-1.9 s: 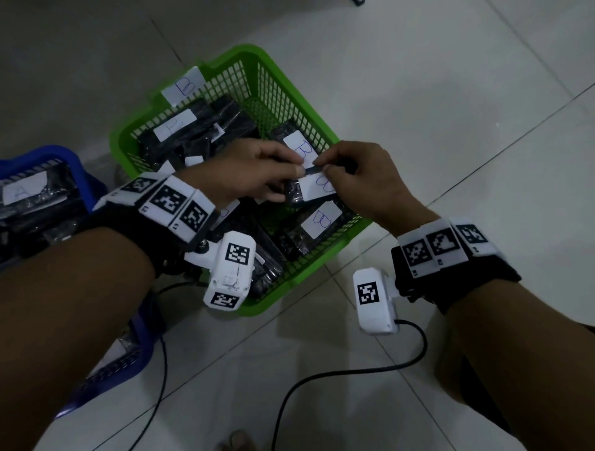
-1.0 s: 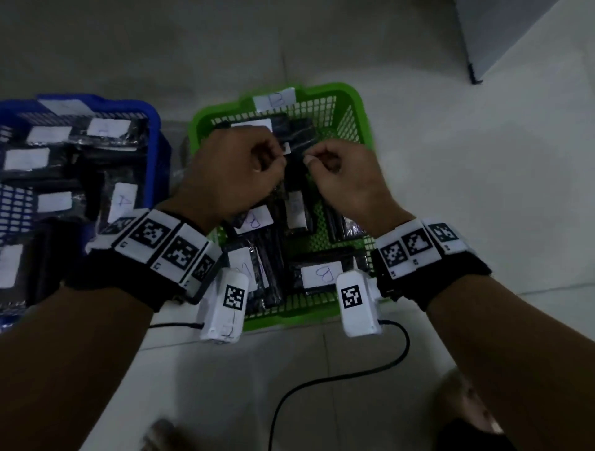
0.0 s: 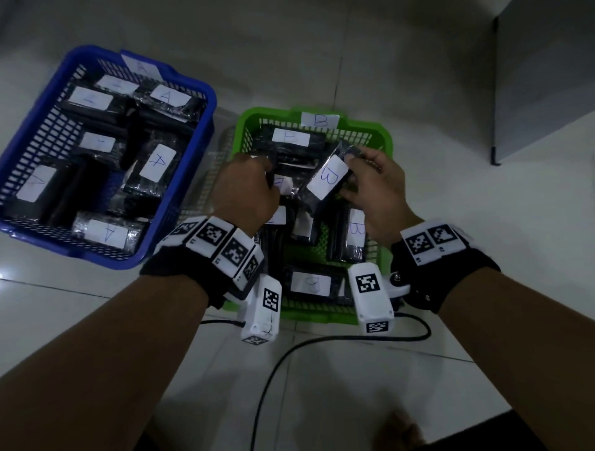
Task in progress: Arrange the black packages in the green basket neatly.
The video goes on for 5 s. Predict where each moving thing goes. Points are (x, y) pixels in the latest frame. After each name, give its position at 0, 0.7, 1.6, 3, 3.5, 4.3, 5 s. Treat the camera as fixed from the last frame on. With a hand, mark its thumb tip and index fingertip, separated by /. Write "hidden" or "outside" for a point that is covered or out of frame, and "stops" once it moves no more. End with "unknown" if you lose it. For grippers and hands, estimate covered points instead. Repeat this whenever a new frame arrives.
black package labelled B: (327, 177) (324, 282) stops
black package labelled B: (264, 174) (273, 178) (278, 187) stops
black package labelled B: (304, 225) (304, 225) (336, 220) (309, 161) (335, 249) (310, 224) (296, 222)
black package labelled B: (277, 216) (277, 216) (277, 216) (279, 215) (283, 224) (296, 205) (315, 213)
left hand: (282, 184)/(272, 173) (284, 196)/(273, 164) (330, 224)/(331, 211) (274, 227)/(275, 201) (281, 223)/(274, 200) (283, 189)/(285, 179) (272, 203)/(277, 179)
right hand: (346, 158)/(347, 152) (307, 267)/(300, 255) (341, 201)/(336, 181) (324, 167)/(327, 158) (325, 233)/(323, 213) (322, 222)/(322, 209) (323, 200)/(319, 185)

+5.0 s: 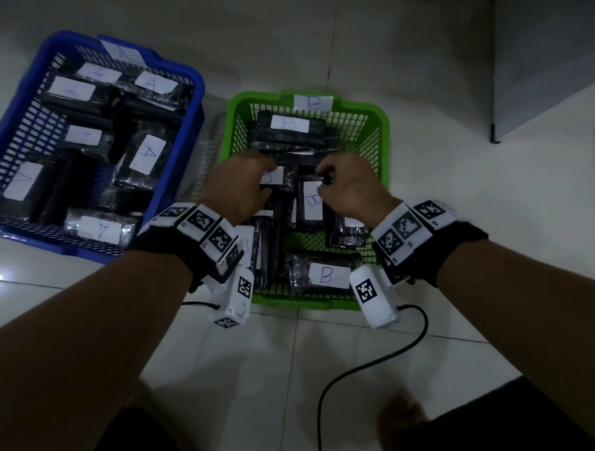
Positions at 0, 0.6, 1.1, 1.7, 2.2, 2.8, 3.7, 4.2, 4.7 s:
black package labelled B: (276, 176) (273, 175) (268, 177) (268, 177) (264, 183) (271, 181) (297, 186) hidden hidden
black package labelled B: (312, 200) (310, 199) (311, 217) (299, 212) (304, 209) stops
black package labelled B: (246, 244) (246, 244) (246, 244) (246, 244) (246, 244) (284, 231) (344, 160) (326, 169) (302, 173)
left hand: (268, 192)/(271, 167) (268, 195)/(268, 164) (266, 204)/(267, 187) (265, 228)/(261, 219) (237, 191)/(246, 177) (267, 200)/(279, 171) (320, 197)/(289, 162) (281, 193)/(268, 180) (277, 234)/(255, 215)
right hand: (320, 187)/(315, 171) (312, 197)/(317, 182) (307, 241)/(311, 193) (296, 230)/(298, 200) (243, 240)/(256, 216) (286, 215)/(289, 200) (359, 152)/(356, 131) (337, 158)/(334, 138) (314, 162)/(308, 137)

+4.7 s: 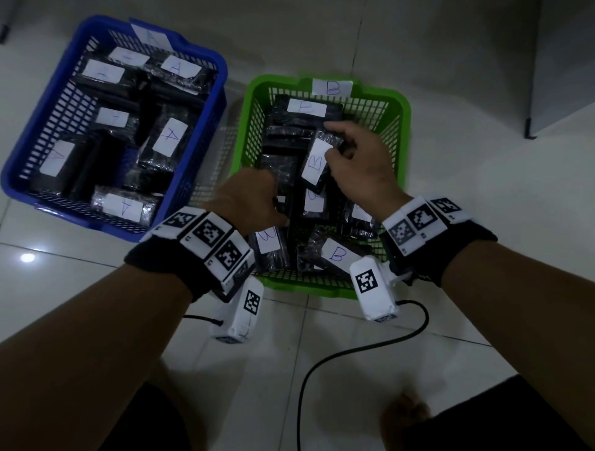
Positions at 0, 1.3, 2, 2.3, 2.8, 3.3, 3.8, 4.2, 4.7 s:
green plastic basket: (321, 186) (321, 186) (321, 186) (321, 186) (321, 186) (321, 186) (321, 186) (309, 189) (302, 183)
black package labelled B: (360, 217) (360, 217) (358, 213) (359, 207) (358, 205) stops
black package labelled B: (319, 161) (314, 191) stops
left hand: (291, 221)/(270, 202) (310, 192)/(303, 188) (327, 271)/(328, 247) (330, 261)/(329, 244) (330, 260)/(330, 242) (337, 243)/(333, 227) (196, 192)/(187, 173) (180, 193)/(178, 199) (194, 196)/(182, 211)
right hand: (332, 150)/(327, 124) (343, 171)/(334, 157) (365, 234)/(354, 195) (364, 227)/(354, 180) (352, 223)/(349, 173) (347, 201)/(339, 182) (396, 186)/(409, 159) (391, 199)/(391, 193) (382, 195)/(384, 190)

